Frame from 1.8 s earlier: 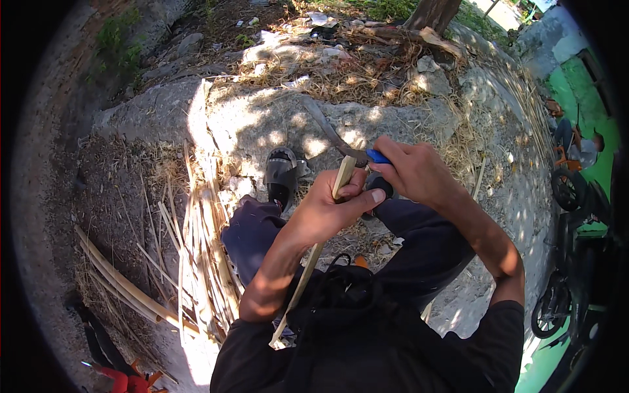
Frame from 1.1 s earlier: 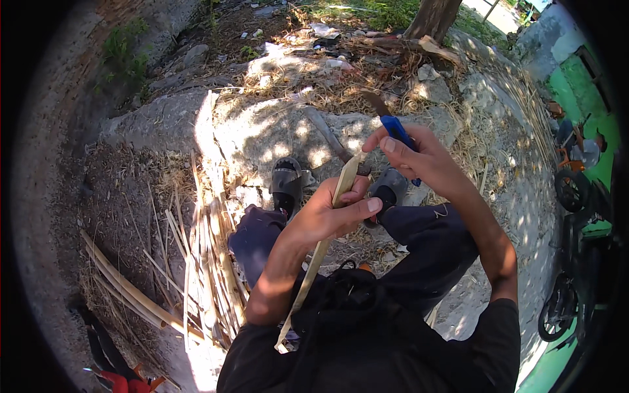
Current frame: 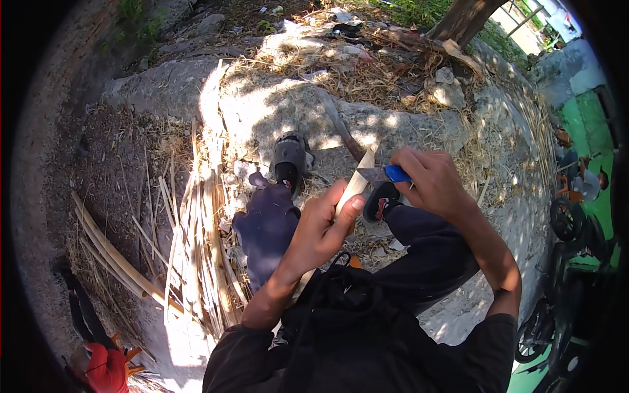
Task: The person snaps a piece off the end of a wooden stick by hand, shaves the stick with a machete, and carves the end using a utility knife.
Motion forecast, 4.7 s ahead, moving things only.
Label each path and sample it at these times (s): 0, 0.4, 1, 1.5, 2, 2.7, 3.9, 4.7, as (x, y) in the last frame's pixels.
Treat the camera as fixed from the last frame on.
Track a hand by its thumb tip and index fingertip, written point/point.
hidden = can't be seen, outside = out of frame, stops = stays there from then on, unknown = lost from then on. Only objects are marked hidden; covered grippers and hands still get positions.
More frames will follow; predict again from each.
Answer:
flat pale wooden stick: (324, 238) (328, 242) (318, 253) (315, 251) (319, 252) (317, 250) (321, 256) (308, 259)
blue utility knife: (394, 174) (391, 175) (376, 161) (387, 174) (377, 169) (388, 170) (380, 161) (432, 136)
left hand: (360, 200)/(356, 209) (362, 200)/(359, 216) (357, 199)/(353, 210) (353, 197)/(350, 208) (356, 199)/(356, 208) (338, 187)/(340, 220) (337, 182)/(342, 217) (331, 178)/(334, 211)
right hand: (392, 181)/(396, 163) (393, 171)/(394, 160) (397, 154)/(391, 142) (388, 171)/(390, 155) (387, 171)/(381, 158) (388, 175)/(389, 155) (382, 171)/(387, 155) (433, 140)/(438, 142)

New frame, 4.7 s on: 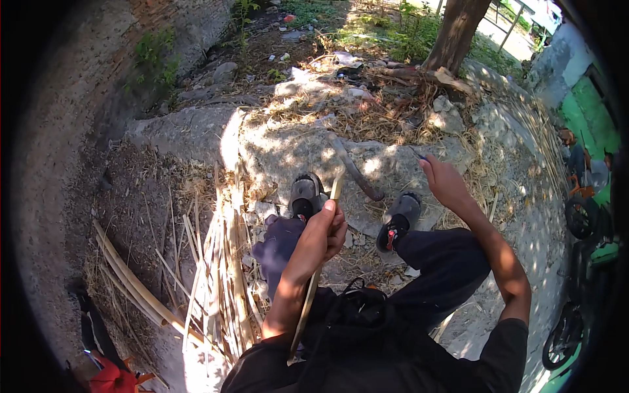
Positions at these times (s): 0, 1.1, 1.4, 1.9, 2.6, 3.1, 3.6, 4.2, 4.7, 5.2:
flat pale wooden stick: (317, 269) (328, 266) (328, 266) (335, 270) (329, 268) (328, 266) (327, 268) (323, 270) (325, 272) (320, 276)
blue utility knife: (423, 158) (380, 191) (378, 191) (416, 154) (378, 191) (399, 152) (376, 193) (395, 164) (374, 196) (366, 198)
left hand: (332, 201)/(337, 228) (357, 219)/(355, 225) (357, 217)/(354, 223) (364, 221)/(364, 234) (339, 211)/(355, 241) (330, 212)/(351, 247) (353, 221)/(353, 236) (341, 213)/(351, 244) (338, 212)/(351, 241) (346, 218)/(347, 239)
right hand: (423, 162)/(430, 163) (378, 202)/(383, 188) (376, 202)/(383, 185) (412, 158)/(418, 157) (378, 197)/(378, 185) (396, 159)/(396, 152) (377, 202)/(374, 191) (393, 167)/(397, 163) (373, 203)/(373, 189) (368, 203)/(371, 190)

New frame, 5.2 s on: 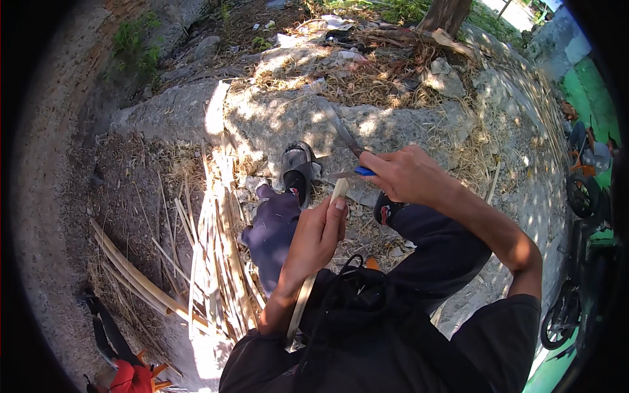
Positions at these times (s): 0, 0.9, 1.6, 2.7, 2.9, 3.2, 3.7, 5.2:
flat pale wooden stick: (314, 265) (321, 261) (323, 247) (316, 255) (317, 258) (318, 257) (312, 265) (330, 255)
blue utility knife: (364, 172) (376, 162) (372, 172) (362, 175) (364, 167) (416, 93) (373, 156) (389, 151)
left hand: (341, 197)/(343, 220) (352, 186)/(355, 197) (362, 197)/(357, 188) (361, 201)/(342, 215) (360, 195)/(344, 209) (358, 199)/(342, 212) (339, 196)/(349, 215) (379, 211)/(367, 215)
right hand: (366, 178)/(369, 163) (379, 170)/(384, 150) (371, 183)/(376, 161) (362, 188)/(369, 167) (363, 179)/(367, 155) (397, 113)/(406, 107) (376, 165)/(374, 151) (369, 173)/(372, 174)

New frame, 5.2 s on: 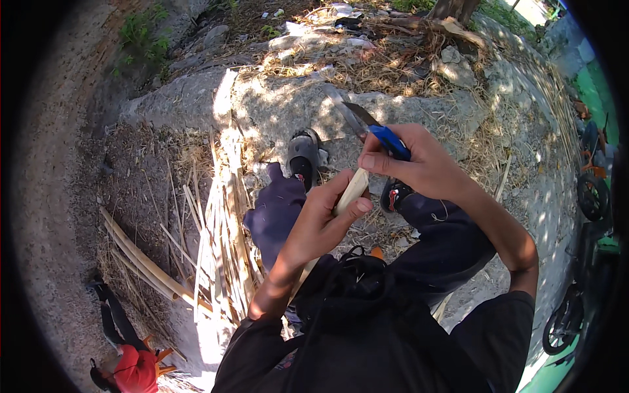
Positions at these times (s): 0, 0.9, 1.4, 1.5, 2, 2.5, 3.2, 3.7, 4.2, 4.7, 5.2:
flat pale wooden stick: (322, 244) (310, 240) (311, 235) (311, 237) (314, 234) (308, 233) (311, 238) (303, 240) (308, 247) (313, 243) (308, 241)
blue utility knife: (386, 139) (359, 173) (357, 167) (359, 163) (358, 160) (394, 120) (356, 158) (431, 103) (359, 153) (357, 160) (375, 140)
left hand: (374, 201)/(364, 204) (361, 203)/(331, 211) (358, 193)/(340, 202) (358, 189)/(345, 196) (348, 178)/(337, 182) (335, 182)/(342, 195) (339, 178)/(337, 178) (339, 175)/(335, 180) (331, 180)/(332, 191) (345, 188)/(335, 184) (338, 183)/(335, 190)
right hand: (363, 160)/(369, 162) (369, 184)/(366, 165) (371, 175)/(363, 157) (373, 175)/(364, 156) (370, 164)/(366, 151) (390, 128)/(397, 121) (370, 168)/(358, 150) (423, 119)/(424, 110) (359, 161)/(363, 148) (354, 174)/(363, 149) (377, 136)/(388, 123)

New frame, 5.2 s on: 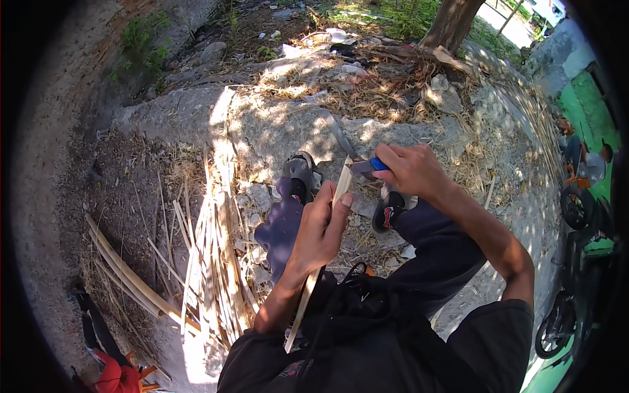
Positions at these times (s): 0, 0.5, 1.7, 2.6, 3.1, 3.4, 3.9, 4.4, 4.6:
blue utility knife: (377, 165) (382, 167) (403, 128) (357, 178) (356, 177) (360, 177) (370, 175) (402, 129) (386, 157)
left hand: (349, 202)/(345, 209) (326, 193)/(337, 218) (320, 194)/(334, 223) (334, 195)/(343, 217) (336, 197)/(345, 209) (341, 199)/(337, 204) (345, 198)/(340, 203) (334, 192)/(338, 209) (350, 195)/(354, 209)
right hand: (380, 161)/(389, 149) (378, 172)/(386, 158) (404, 138)/(410, 142) (356, 190)/(369, 177) (354, 189)/(368, 175) (359, 187)/(367, 170) (375, 176)/(383, 164) (407, 133)/(407, 143) (387, 161)/(387, 158)

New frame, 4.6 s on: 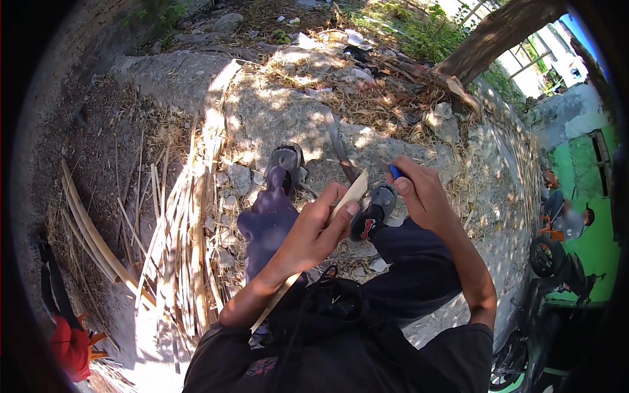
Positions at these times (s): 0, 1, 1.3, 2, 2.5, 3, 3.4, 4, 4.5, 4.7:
flat pale wooden stick: (313, 253) (305, 263) (301, 264) (314, 261) (312, 259) (309, 260) (314, 261) (310, 265) (312, 260) (314, 259)
blue utility knife: (395, 172) (374, 179) (440, 150) (381, 182) (375, 183) (415, 163) (388, 181) (378, 189) (416, 151) (399, 180)
left hand: (353, 202)/(352, 215) (351, 200)/(350, 210) (351, 216)/(345, 235) (359, 211)/(358, 208) (351, 207)/(339, 211) (349, 211)/(338, 222) (348, 207)/(357, 220) (351, 216)/(346, 209) (344, 207)/(349, 223) (346, 202)/(352, 229)
right hand: (397, 176)/(394, 172) (366, 188)/(377, 172) (432, 149)/(441, 154) (377, 193)/(383, 177) (375, 190)/(376, 179) (414, 169)/(420, 171) (391, 185)/(388, 178) (376, 196)/(384, 184) (422, 155)/(415, 169) (403, 182)/(397, 183)

